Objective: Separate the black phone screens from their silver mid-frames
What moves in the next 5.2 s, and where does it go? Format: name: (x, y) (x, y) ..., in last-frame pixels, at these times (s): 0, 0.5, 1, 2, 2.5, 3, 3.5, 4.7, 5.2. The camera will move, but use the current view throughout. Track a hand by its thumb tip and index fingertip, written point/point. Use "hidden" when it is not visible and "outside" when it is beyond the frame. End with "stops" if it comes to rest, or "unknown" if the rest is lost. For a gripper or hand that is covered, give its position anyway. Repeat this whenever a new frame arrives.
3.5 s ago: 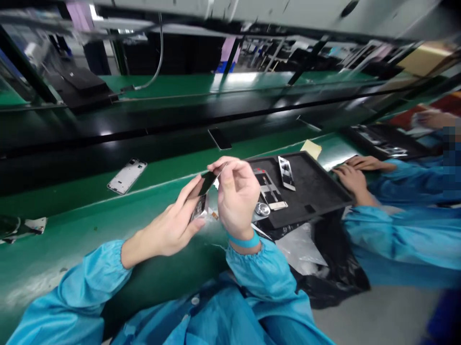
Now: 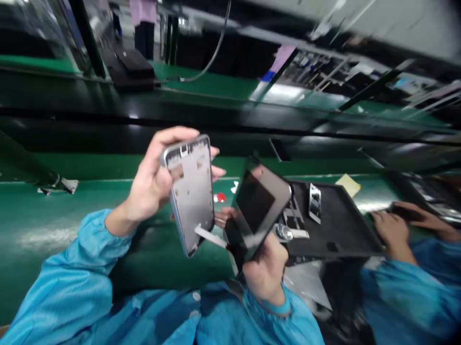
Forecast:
silver phone mid-frame: (192, 195) (201, 194) (203, 193) (208, 226) (202, 223) (181, 187) (176, 181) (195, 213) (191, 183)
black phone screen: hidden (222, 196) (210, 189) (207, 228) (202, 223) (180, 187) (176, 181) (196, 213) (194, 184)
left hand: (164, 170)/(193, 142) (219, 173)/(204, 153) (214, 179)/(207, 158) (210, 195)/(245, 202) (195, 165)/(227, 182) (181, 140)/(184, 135) (167, 134)/(172, 132) (208, 154)/(223, 178) (195, 134)/(207, 155)

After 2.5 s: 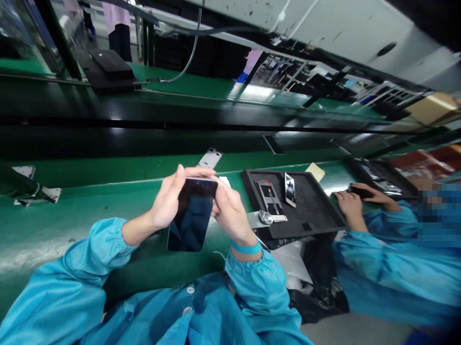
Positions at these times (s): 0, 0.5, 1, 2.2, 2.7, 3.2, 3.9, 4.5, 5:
silver phone mid-frame: (192, 215) (169, 184) (164, 178) (185, 207) (179, 181) hidden hidden hidden hidden
black phone screen: (192, 215) (167, 184) (162, 179) (186, 208) (188, 182) (202, 167) (217, 150) stops
silver phone mid-frame: (210, 159) (210, 159) (210, 159) (210, 159) (210, 159) (210, 159) (281, 149) (299, 136) (144, 212)
black phone screen: (290, 190) (290, 190) (290, 190) (290, 190) (290, 190) (296, 186) (290, 184) (292, 183) (278, 194)
left hand: (181, 161)/(211, 175) (166, 139)/(169, 134) (153, 134)/(157, 132) (192, 151)/(209, 173) (180, 133)/(192, 153) unknown
right hand: (219, 193)/(193, 197) (188, 211)/(196, 238) (164, 220)/(169, 239) (217, 179)/(201, 196) (258, 207)/(235, 191) (300, 193)/(296, 195) (286, 195)/(288, 192) (283, 193)/(293, 191) unknown

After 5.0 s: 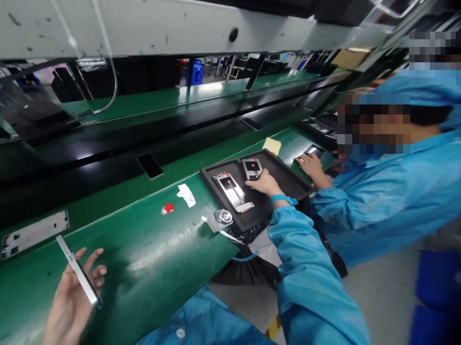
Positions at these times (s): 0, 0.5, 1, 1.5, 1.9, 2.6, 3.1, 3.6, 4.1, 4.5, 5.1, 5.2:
silver phone mid-frame: (78, 271) (118, 291) (126, 310) (147, 300) (168, 300) (108, 301) (112, 310) (106, 305) (106, 257) (104, 234) (102, 235) (97, 238)
black phone screen: (231, 188) (194, 229) (113, 269) (122, 267) (137, 264) (86, 263) (83, 283) (138, 264) (152, 252) (136, 257) (127, 246) (125, 248)
left hand: (74, 267)/(85, 251) (36, 313)/(108, 259) outside/(119, 292) outside/(133, 264) outside/(146, 263) outside/(101, 259) outside/(99, 287) outside/(98, 287) (22, 260)/(97, 238) outside/(68, 215) (25, 294)/(34, 211) (16, 301)/(26, 216)

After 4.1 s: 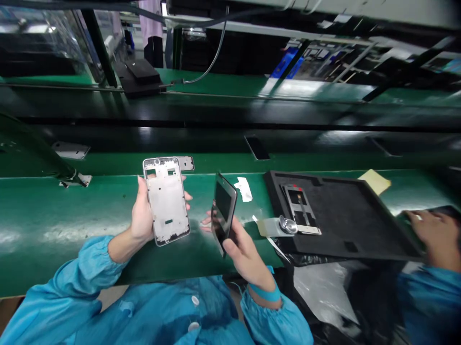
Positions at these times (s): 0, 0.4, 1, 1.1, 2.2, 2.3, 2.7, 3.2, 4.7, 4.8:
silver phone mid-frame: (166, 200) (171, 181) (172, 180) (170, 181) (192, 199) (198, 199) (183, 198) (194, 227) (170, 188) (170, 188)
black phone screen: (223, 213) (214, 209) (220, 195) (218, 196) (195, 199) (205, 200) (185, 198) (193, 227) (170, 188) (169, 188)
left hand: (140, 168)/(185, 179) (146, 156)/(177, 150) (166, 187)/(169, 134) (163, 188)/(167, 134) (199, 198)/(194, 157) (191, 188)/(193, 153) (178, 170)/(187, 156) (187, 187)/(215, 198) (126, 146)/(153, 150) (129, 145)/(154, 149)
right hand: (222, 238)/(210, 207) (212, 241)/(214, 205) (209, 237)/(212, 194) (208, 240)/(214, 195) (185, 224)/(185, 195) (199, 220)/(190, 195) (184, 215)/(187, 191) (219, 193)/(203, 217) (167, 234)/(168, 251) (170, 230)/(171, 248)

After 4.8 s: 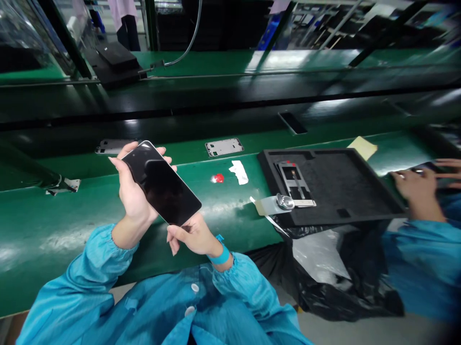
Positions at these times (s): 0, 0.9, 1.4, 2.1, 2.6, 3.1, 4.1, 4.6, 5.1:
silver phone mid-frame: (161, 184) (197, 227) hidden hidden hidden hidden hidden hidden hidden
black phone screen: (161, 184) (198, 228) (207, 182) (217, 130) stops
silver phone mid-frame: (224, 147) (224, 147) (224, 147) (224, 147) (239, 135) (182, 179) (208, 198) (213, 201) (177, 180)
black phone screen: (295, 183) (295, 183) (295, 183) (297, 180) (293, 178) (278, 177) (203, 169) (203, 184) (170, 136)
left hand: (108, 144)/(139, 145) (211, 190)/(221, 199) unknown
right hand: (168, 228)/(173, 244) (224, 199)/(210, 214) (362, 207)/(329, 194) (300, 190)/(306, 193) (296, 188)/(306, 190) unknown

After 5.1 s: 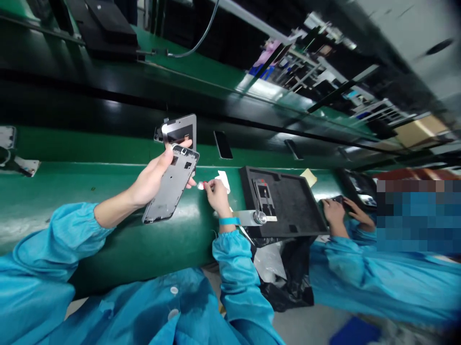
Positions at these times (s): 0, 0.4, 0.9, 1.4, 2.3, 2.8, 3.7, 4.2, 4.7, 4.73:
silver phone mid-frame: (171, 185) (177, 198) (183, 228) hidden (141, 202) (178, 215) (169, 199) (187, 232) stops
black phone screen: (180, 139) (194, 159) (219, 185) (213, 195) (202, 215) (211, 193) (170, 193) (179, 223) stops
left hand: (173, 143)/(193, 143) (175, 152)/(202, 157) (178, 171)/(212, 177) (143, 170)/(214, 187) (138, 142)/(157, 126) (180, 184)/(177, 151) (175, 164)/(180, 151) (177, 180)/(205, 192) (190, 190)/(210, 188) (192, 188)/(211, 189)
right hand: (203, 181)/(208, 188) (205, 183)/(207, 187) (223, 209)/(202, 211) unknown

